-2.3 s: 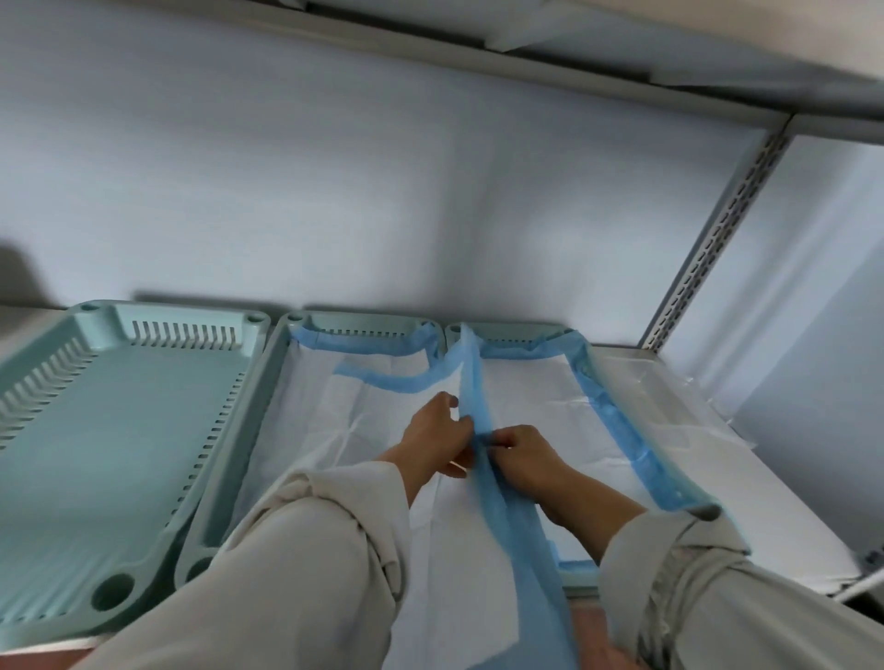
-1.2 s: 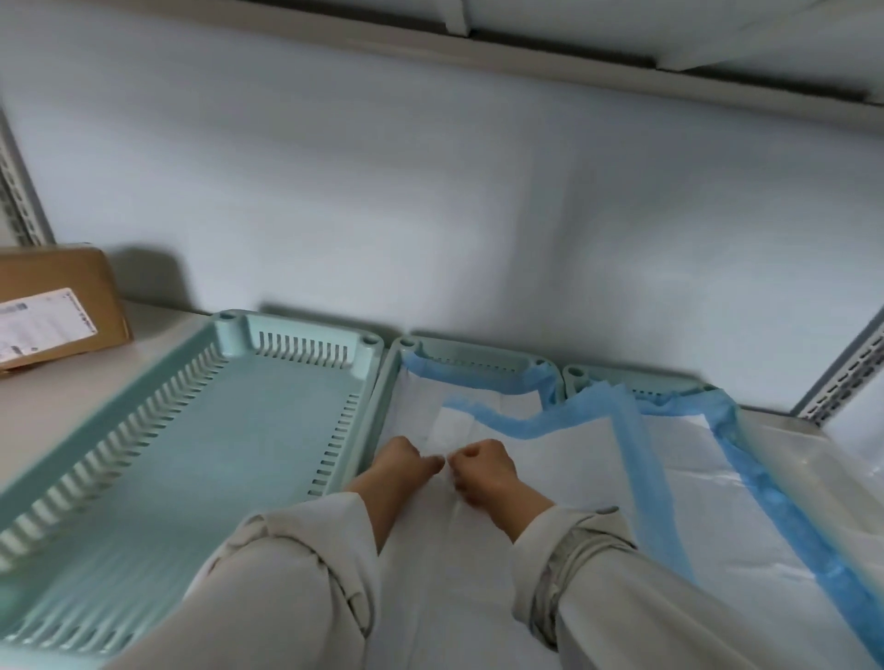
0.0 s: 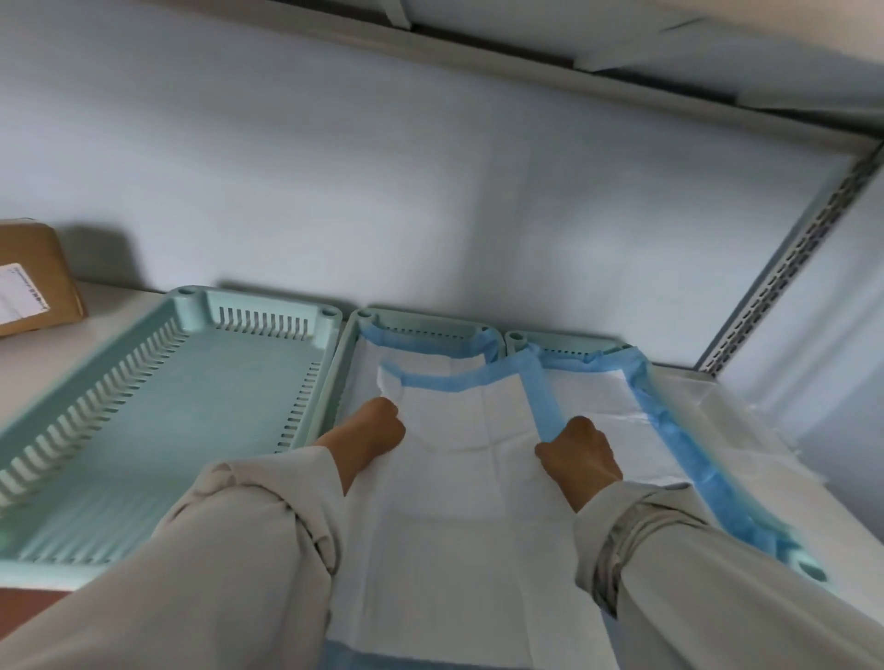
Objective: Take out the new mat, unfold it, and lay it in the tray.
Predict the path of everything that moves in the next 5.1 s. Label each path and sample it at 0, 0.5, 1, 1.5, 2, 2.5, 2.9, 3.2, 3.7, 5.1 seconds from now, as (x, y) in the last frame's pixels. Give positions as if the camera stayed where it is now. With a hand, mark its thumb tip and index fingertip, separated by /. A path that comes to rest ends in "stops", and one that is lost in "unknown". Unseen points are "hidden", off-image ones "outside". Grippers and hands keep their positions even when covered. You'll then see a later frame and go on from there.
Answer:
white mat with blue border: (463, 497) (468, 513) (437, 489) (310, 358) (177, 419) (162, 428) (157, 430) (153, 432) (145, 433) (202, 435)
left hand: (394, 425)/(393, 411) (384, 460)/(394, 428) (344, 461)/(371, 437) (197, 326)/(233, 287) (59, 454)/(130, 416) (59, 432)/(113, 398) (80, 425)/(126, 410) (38, 528)/(91, 468) (25, 501)/(47, 482) (175, 392)/(173, 363)
right hand: (550, 447)/(566, 439) (544, 453)/(558, 450) (526, 439)/(546, 439) (438, 306)/(443, 315) (281, 427)/(292, 416) (261, 445)/(274, 434) (251, 428)/(262, 403) (200, 565)/(211, 552) (160, 559)/(174, 554) (157, 433)/(173, 383)

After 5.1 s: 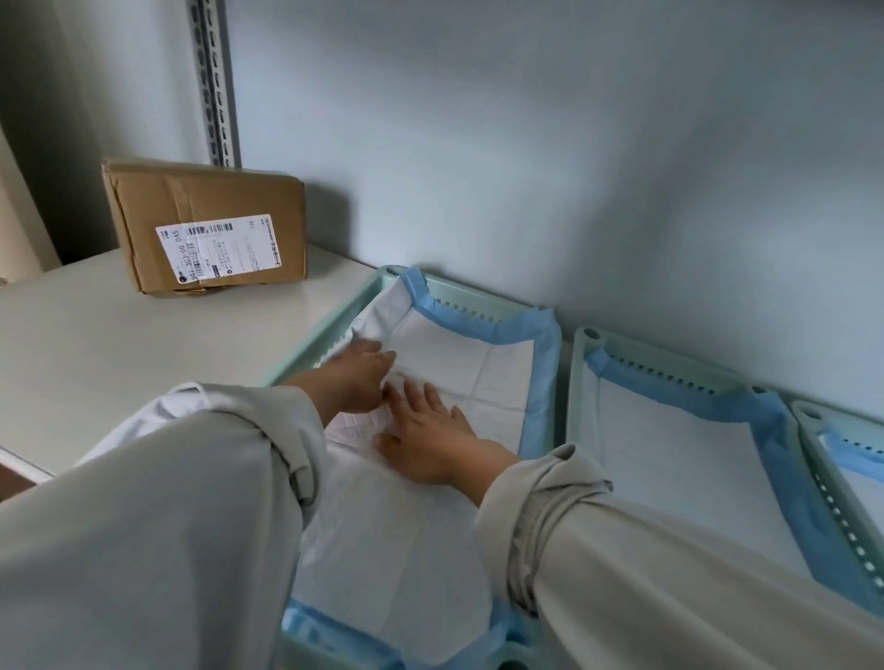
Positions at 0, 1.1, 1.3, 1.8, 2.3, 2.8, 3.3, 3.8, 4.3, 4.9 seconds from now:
white mat with blue border: (421, 449) (426, 437) (424, 439) (425, 438) (402, 473) (416, 465) (419, 482) (435, 453) stops
mint green plastic tray: (418, 456) (418, 456) (418, 456) (418, 456) (418, 456) (418, 485) (420, 512) (443, 520) (442, 471) (438, 462)
left hand: (390, 384)/(387, 348) (439, 348)/(417, 297) (436, 356)/(413, 311) (439, 353)/(418, 318) (428, 475)/(409, 384) (425, 556)/(431, 432) (423, 616)/(440, 490) outside/(419, 646) outside/(436, 618) outside
right hand: (375, 431)/(391, 374) (435, 356)/(454, 327) (450, 355)/(486, 334) (456, 372)/(494, 351) (434, 441)/(455, 396) (443, 569)/(457, 447) (423, 646)/(439, 590) outside/(435, 643) outside/(467, 576) outside

